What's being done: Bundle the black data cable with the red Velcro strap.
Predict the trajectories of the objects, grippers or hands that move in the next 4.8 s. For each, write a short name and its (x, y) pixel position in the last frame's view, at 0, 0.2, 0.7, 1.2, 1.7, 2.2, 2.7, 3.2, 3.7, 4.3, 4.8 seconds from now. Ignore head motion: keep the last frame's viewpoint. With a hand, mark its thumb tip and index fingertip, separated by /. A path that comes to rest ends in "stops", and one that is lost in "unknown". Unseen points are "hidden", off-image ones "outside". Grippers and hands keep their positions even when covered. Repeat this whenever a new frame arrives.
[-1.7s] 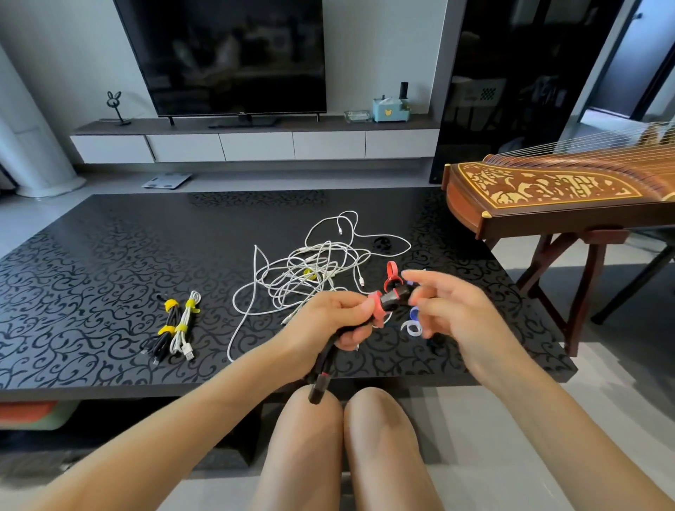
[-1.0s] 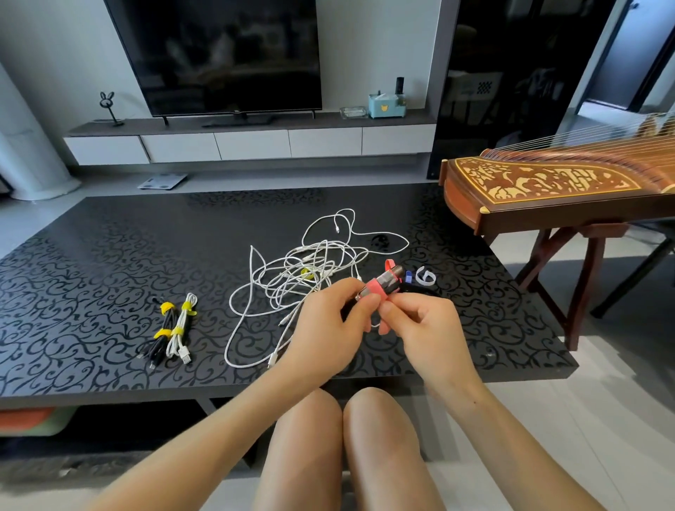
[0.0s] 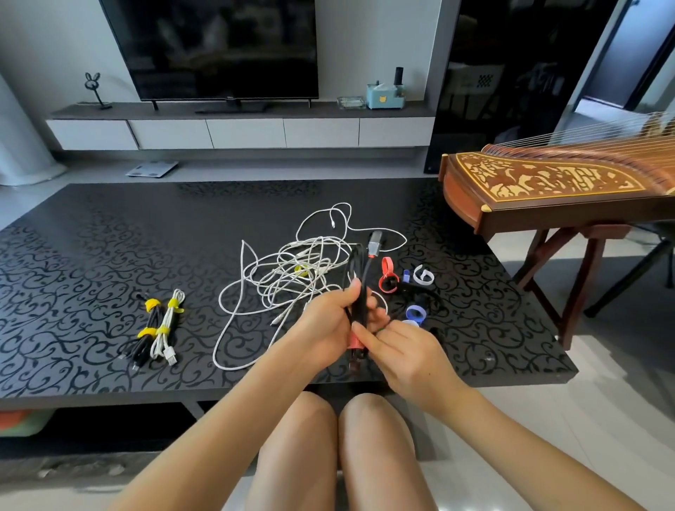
black data cable: (360, 300) (328, 275) (317, 264) (366, 263) (365, 253) (352, 244) (341, 254) (349, 283) (370, 297) (380, 304) (385, 338)
red Velcro strap: (358, 342) (328, 310) (318, 296) (365, 297) (373, 281) (352, 277) (341, 303) (333, 329) hidden hidden hidden
red Velcro strap: (388, 282) (388, 282) (385, 282) (389, 262) (386, 250) (379, 240) (363, 255) (368, 247) (360, 280) (370, 294) (396, 329)
red Velcro strap: (387, 266) (387, 266) (386, 263) (385, 255) (387, 244) (387, 250) (388, 254) (392, 269) stops
left hand: (358, 279)/(369, 292) (326, 260)/(333, 270) (339, 264)/(329, 259) (386, 253)/(385, 270) (379, 246)/(380, 250) (372, 241)/(373, 245) (365, 259)/(361, 261) (345, 257)/(361, 282) (347, 261)/(361, 291) (359, 266)/(367, 276) (396, 315)/(397, 349)
right hand: (376, 334)/(358, 317) (406, 287)/(395, 290) (390, 266)/(396, 274) (395, 249)/(391, 248) (393, 268)/(396, 246) (397, 242)/(390, 242) (372, 267)/(365, 273) (377, 264)/(361, 241) (361, 289)/(350, 272) (390, 327)/(389, 319) (403, 314)/(389, 304)

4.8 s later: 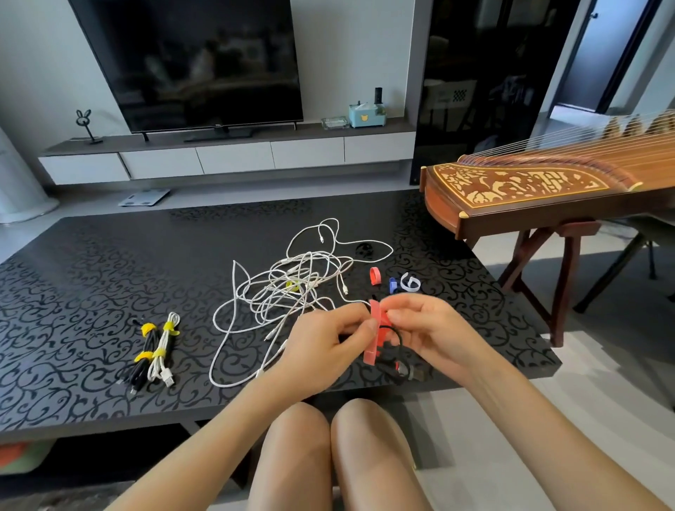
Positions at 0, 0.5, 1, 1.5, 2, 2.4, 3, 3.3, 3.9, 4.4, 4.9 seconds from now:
black data cable: (364, 339) (381, 362) (374, 375) (376, 377) (365, 351) (364, 343) (377, 336) (363, 339) (328, 307) (329, 308) (346, 317)
red Velcro strap: hidden hidden hidden hidden hidden hidden (353, 378) (342, 385) (310, 342) (311, 344) (316, 351)
red Velcro strap: (376, 331) (371, 336) (366, 342) (387, 334) (380, 330) (384, 318) (383, 304) (378, 317) (361, 298) (360, 296) (383, 314)
left hand: (374, 317)/(375, 347) (368, 334)/(365, 363) (371, 337)/(364, 359) (389, 358)/(375, 395) (382, 341)/(375, 352) (379, 331)/(381, 332) (370, 322)/(381, 331) (365, 312)/(370, 326) (342, 282)/(345, 291) (346, 290)/(356, 289) (360, 314)/(362, 321)
right hand: (383, 317)/(371, 309) (384, 308)/(380, 305) (375, 308)/(372, 302) (386, 271)/(391, 266) (361, 296)/(352, 284) (369, 301)/(365, 281) (374, 293)/(378, 281) (382, 300)/(373, 294) (368, 309)/(356, 322) (382, 307)/(378, 332) (366, 286)/(357, 313)

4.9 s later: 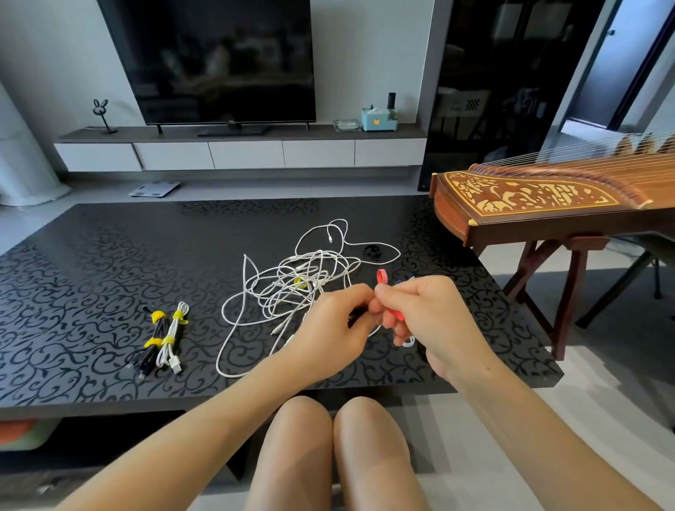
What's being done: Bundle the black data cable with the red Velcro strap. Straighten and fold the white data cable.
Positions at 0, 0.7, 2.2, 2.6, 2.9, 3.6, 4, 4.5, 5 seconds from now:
black data cable: (359, 314) (358, 326) (380, 310) (374, 333) (354, 319) (194, 329) stops
red Velcro strap: (327, 344) (333, 353) hidden (349, 356) (332, 343) (236, 340) (195, 339) stops
red Velcro strap: (394, 313) (383, 314) hidden hidden (371, 302) (192, 310) stops
white data cable: hidden hidden hidden hidden hidden hidden hidden (346, 271) (288, 75)
tangle of white cables: (297, 282) (297, 282) (297, 282) (297, 282) (297, 282) (297, 282) (297, 282) (294, 279) (298, 249)
left hand: (371, 311)/(373, 319) (375, 299)/(345, 289) (378, 296)/(372, 307) (360, 303)/(362, 308) (343, 327)/(347, 333) (192, 334)/(190, 336) (262, 314)/(259, 315) (272, 316)/(268, 312) (273, 260)/(263, 260)
right hand: (379, 285)/(370, 310) (374, 304)/(365, 311) (385, 288)/(386, 327) (387, 312)/(409, 323) (373, 291)/(357, 312) (334, 318)/(327, 331) (336, 313)/(346, 304) (347, 261)/(348, 274) (320, 7)/(313, 11)

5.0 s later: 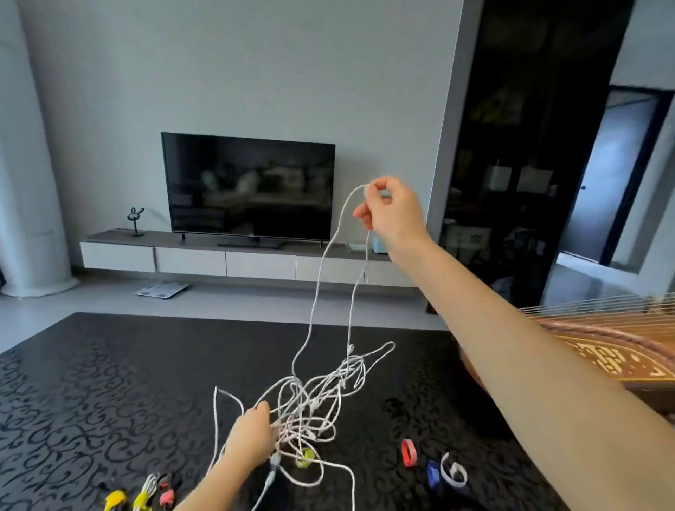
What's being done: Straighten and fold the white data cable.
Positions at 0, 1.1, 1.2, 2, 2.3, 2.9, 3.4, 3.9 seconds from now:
white data cable: (332, 240) (335, 253) (345, 232) (332, 334) (337, 360) (326, 460) (267, 466) outside
tangle of white cables: (311, 406) (304, 471) stops
left hand: (280, 417)/(267, 418) (283, 189)/(305, 206) (292, 160)/(310, 183) (316, 331)/(301, 340) (300, 376)/(334, 403) (341, 427)/(373, 446) (225, 359)/(234, 390) (280, 373)/(271, 407)
right hand: (370, 187)/(365, 193) (390, 291)/(393, 302) (387, 283)/(385, 292) (351, 332)/(337, 355) (361, 374)/(348, 389) (327, 451)/(321, 503) outside outside

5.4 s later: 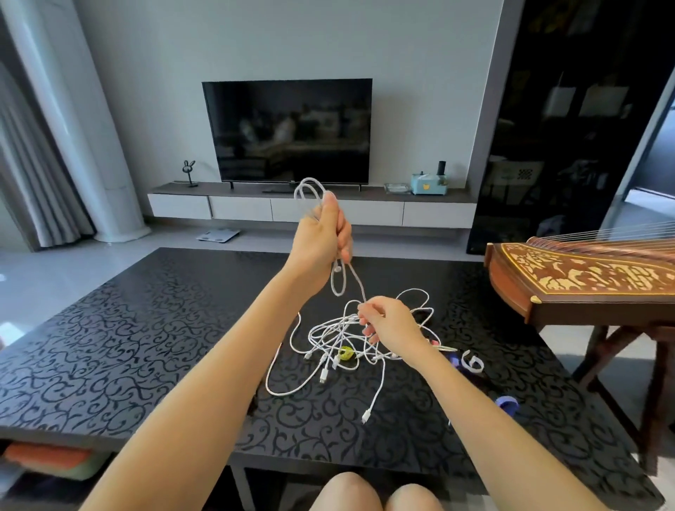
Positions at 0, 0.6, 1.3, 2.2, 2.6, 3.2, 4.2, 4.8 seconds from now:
white data cable: (332, 248) (288, 234) (305, 223) (320, 281) (340, 298) (334, 297) (363, 295) (324, 260)
left hand: (330, 194)/(336, 229) (264, 183)/(255, 210) (258, 187)/(274, 209) (338, 255)/(341, 278) (371, 288)/(361, 306) (348, 288)/(349, 294) (378, 282)/(393, 307) (336, 234)/(344, 251)
right hand: (361, 305)/(358, 320) (340, 197)/(329, 193) (414, 159)/(430, 179) (349, 277)/(346, 299) (353, 259)/(344, 278) (366, 280)/(367, 277) (372, 277)/(381, 287) (384, 290)/(377, 293)

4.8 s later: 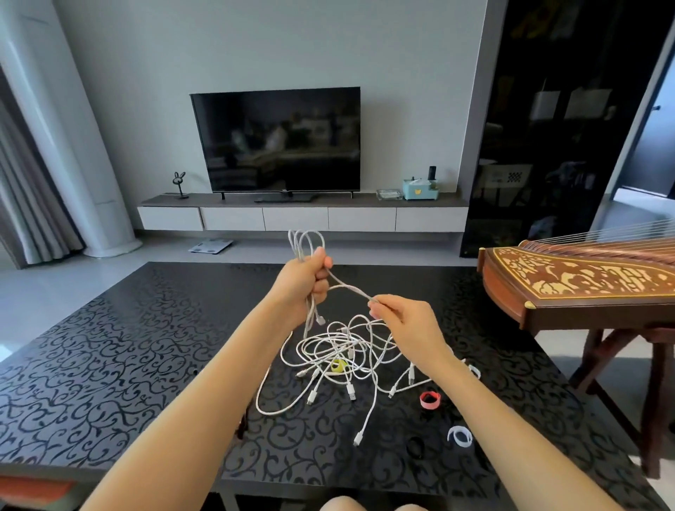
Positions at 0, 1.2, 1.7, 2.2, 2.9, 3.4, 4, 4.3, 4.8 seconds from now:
white data cable: (311, 274) (230, 228) (258, 188) (236, 245) (249, 241) (290, 303) (300, 351) (298, 349) (312, 344)
left hand: (322, 247)/(330, 265) (234, 212)/(230, 211) (253, 157)/(260, 166) (234, 231)/(238, 236) (237, 209)/(246, 221) (321, 252)/(303, 293) (332, 335)/(321, 358) (324, 321)/(326, 353) (335, 308)/(354, 317)
right hand: (374, 303)/(367, 306) (405, 286)/(403, 297) (330, 289)/(326, 302) (361, 182)/(368, 198) (342, 309)/(344, 325) (316, 299)/(314, 304) (361, 309)/(368, 306) (387, 302)/(382, 320) (335, 336)/(343, 358)

